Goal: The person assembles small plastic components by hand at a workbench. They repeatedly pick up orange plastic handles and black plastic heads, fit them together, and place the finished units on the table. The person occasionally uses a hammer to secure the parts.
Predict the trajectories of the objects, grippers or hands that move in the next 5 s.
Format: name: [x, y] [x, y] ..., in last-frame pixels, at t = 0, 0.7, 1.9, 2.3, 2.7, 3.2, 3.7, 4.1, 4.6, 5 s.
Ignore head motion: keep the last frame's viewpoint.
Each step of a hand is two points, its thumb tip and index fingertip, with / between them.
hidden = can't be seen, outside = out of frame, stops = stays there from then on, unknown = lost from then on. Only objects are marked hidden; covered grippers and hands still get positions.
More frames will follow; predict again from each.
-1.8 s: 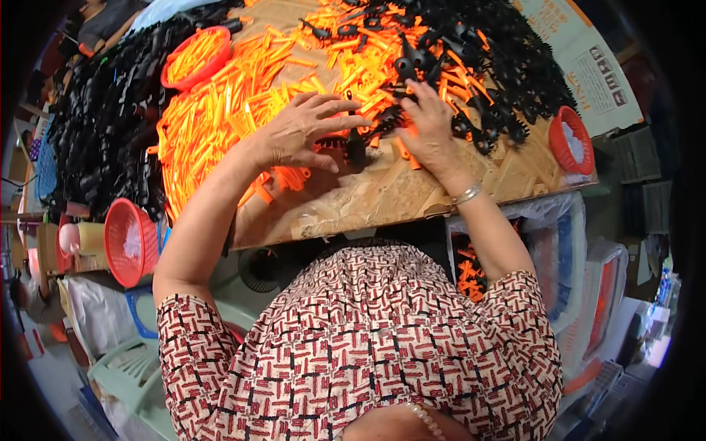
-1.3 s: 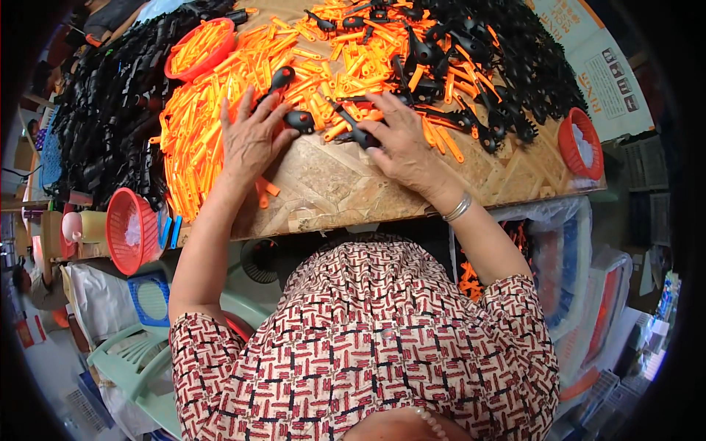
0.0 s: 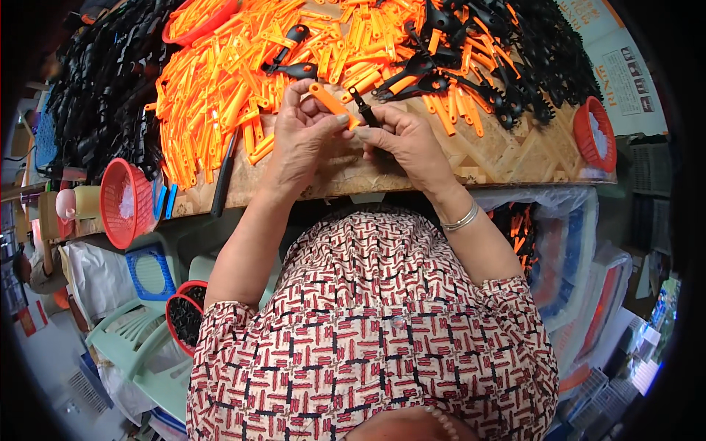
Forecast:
black pasta server head: [370, 116] [362, 125] [362, 159] [417, 132] [478, 144] stops
orange plastic handle: [333, 106] [343, 142] [344, 155] [382, 123] [415, 143] stops
black pasta server head: hidden hidden hidden hidden hidden hidden [428, 75] [432, 80] [426, 92] [428, 98]
left hand: [342, 110]/[322, 85] [329, 154]/[332, 138] [333, 158]/[329, 148] [350, 94]/[346, 79] [345, 92]/[331, 88] [334, 98]/[344, 83] [344, 94]/[346, 86] [374, 94]/[346, 92] [359, 84]/[355, 84] [358, 92]/[360, 86]
right hand: [359, 129]/[353, 125] [362, 132]/[361, 143] [363, 162]/[362, 163] [424, 140]/[423, 131] [462, 129]/[453, 111] [413, 69]/[402, 63] [432, 87]/[431, 71] [432, 96]/[426, 78] [444, 97]/[431, 87] [439, 96]/[432, 85]

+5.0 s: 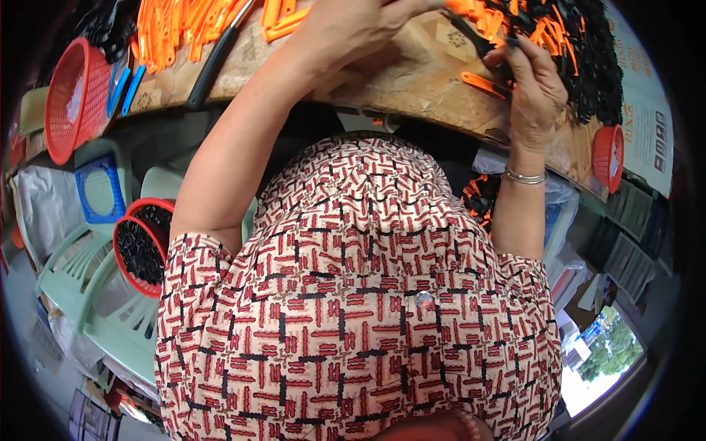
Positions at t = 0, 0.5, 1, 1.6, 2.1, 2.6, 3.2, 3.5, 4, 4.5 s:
black pasta server head: [512, 46] [485, 75] [478, 94] [479, 103] [566, 77] [577, 83] stops
orange plastic handle: hidden [424, 53] [429, 77] [426, 89] hidden hidden hidden hidden hidden hidden
black pasta server head: [485, 49] [485, 49] [485, 49] [485, 49] [485, 49] [489, 56] [492, 50] [464, 57] [449, 72] [440, 77]
orange plastic handle: hidden hidden hidden hidden hidden hidden [488, 12] [496, 43] [494, 67] [485, 70]
left hand: [433, 1]/outside [421, 64]/[436, 41] [407, 72]/[426, 65] [404, 88]/[409, 80] [424, 21]/[437, 11] outside [414, 8]/outside [411, 36]/[433, 26] [411, 63]/[431, 52] [403, 65]/[422, 57]
right hand: [508, 47]/[504, 34] [458, 81]/[451, 70] [437, 94]/[432, 84] [441, 110]/[441, 99] [549, 97]/[561, 78] [490, 69]/[492, 54] [479, 60]/[469, 58] [457, 68]/[450, 76] [440, 78]/[431, 88] [430, 84]/[420, 94]

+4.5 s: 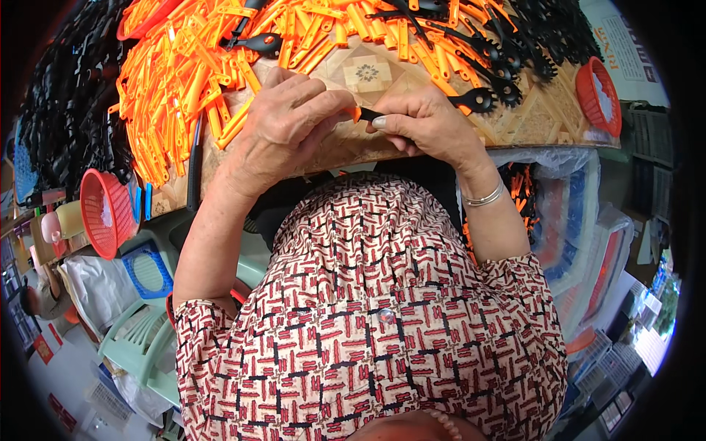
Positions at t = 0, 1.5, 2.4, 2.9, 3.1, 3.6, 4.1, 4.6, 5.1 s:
black pasta server head: [372, 115] [456, 82] stops
orange plastic handle: [353, 112] [374, 65] stops
black pasta server head: hidden outside [425, 12] [426, 20] [428, 28] [441, 35] stops
black pasta server head: [264, 43] [264, 43] [264, 43] [264, 43] [264, 43] [269, 43] [327, 79] [380, 94] [378, 107]
orange plastic handle: hidden hidden hidden hidden hidden hidden hidden [292, 45] [306, 58]
left hand: [340, 118]/[349, 105] [309, 38]/[306, 21] [359, 53]/[356, 36] [352, 56]/[342, 53] [349, 53]/[344, 54] [254, 47]/[263, 25] [310, 72]/[332, 54] [292, 35]/[310, 21] [301, 67]/[309, 46]
right hand: [375, 122]/[372, 133] [402, 13]/[422, 8] [406, 21]/[400, 16] [402, 30]/[395, 22] [400, 32]/[401, 28] [461, 51]/[447, 49] [380, 55]/[350, 63] [381, 64]/[368, 66] [357, 79]/[338, 91]

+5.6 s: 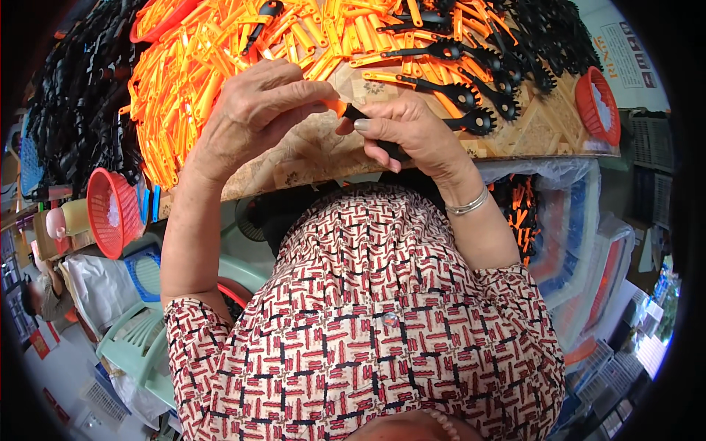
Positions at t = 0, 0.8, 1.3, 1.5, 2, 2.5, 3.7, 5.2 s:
black pasta server head: [382, 139] [458, 78] [461, 89] stops
black pasta server head: [270, 10] [268, 11] [320, 29] [361, 117] [379, 100] [402, 127] [397, 132] [447, 121]
orange plastic handle: hidden hidden hidden hidden [320, 80] [307, 91] [343, 118] [377, 95]
left hand: [316, 111]/[327, 93] [269, 30]/[255, 23] [283, 54]/[285, 44] [335, 116]/[338, 94] [289, 78]/[283, 71] [313, 101]/[315, 73] [331, 124]/[336, 103] [331, 96]/[324, 88]
right hand: [356, 125]/[341, 134] [429, 83]/[434, 61] [403, 70]/[402, 51] [370, 118]/[357, 114] [390, 102]/[390, 99] [385, 102]/[366, 92] [385, 132]/[367, 116] outside

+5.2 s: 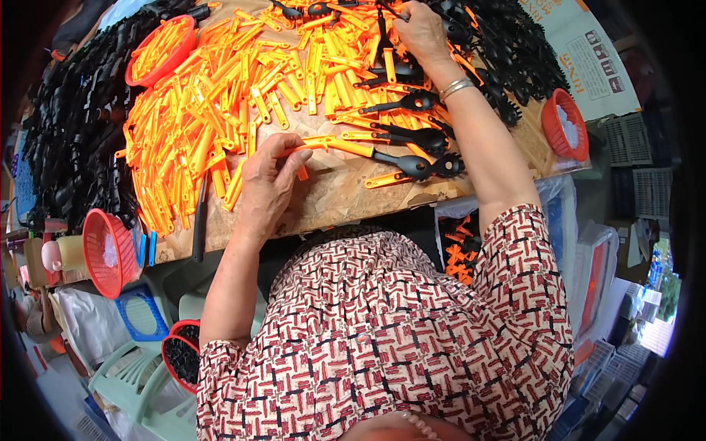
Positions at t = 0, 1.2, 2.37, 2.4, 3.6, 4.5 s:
black pasta server head: [395, 13] [354, 149] hidden hidden hidden hidden
left hand: [306, 151]/[299, 144] [288, 147]/[281, 137] [274, 148]/[270, 141] [272, 147]/[267, 143] [252, 122]/[246, 110] [289, 161]/[291, 141]
right hand: [394, 19]/[406, 17] [336, 144]/[327, 155] [373, 47]/[387, 46] [365, 43]/[380, 44] [377, 142]/[376, 132] [334, 162]/[328, 173]

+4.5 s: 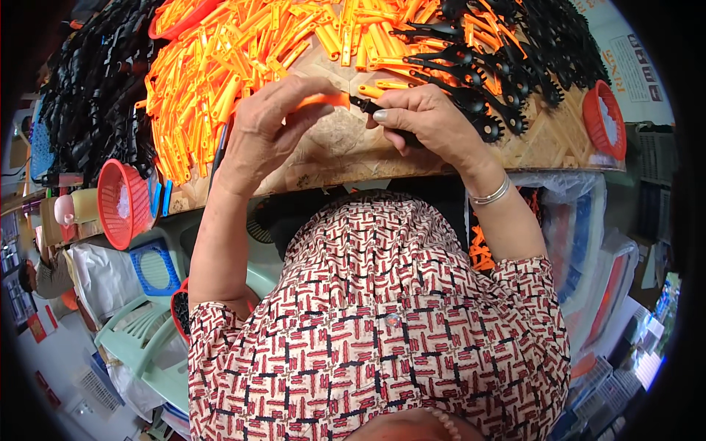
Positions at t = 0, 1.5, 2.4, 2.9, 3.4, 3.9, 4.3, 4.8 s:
black pasta server head: [395, 126] [440, 97] [457, 96] stops
orange plastic handle: [324, 100] [374, 80] [368, 89] [368, 89] [368, 89] [368, 89] hidden hidden
left hand: [325, 110]/[329, 87] [311, 25]/[299, 5] [267, 8]/outside outside [344, 10]/[323, 6] outside [357, 115]/[359, 94] [267, 69]/[266, 58]
right hand: [375, 117]/[366, 128] [442, 108]/[439, 84] [439, 117]/[441, 93] [468, 74]/[474, 57] [446, 46]/[448, 38] outside outside [453, 4]/outside

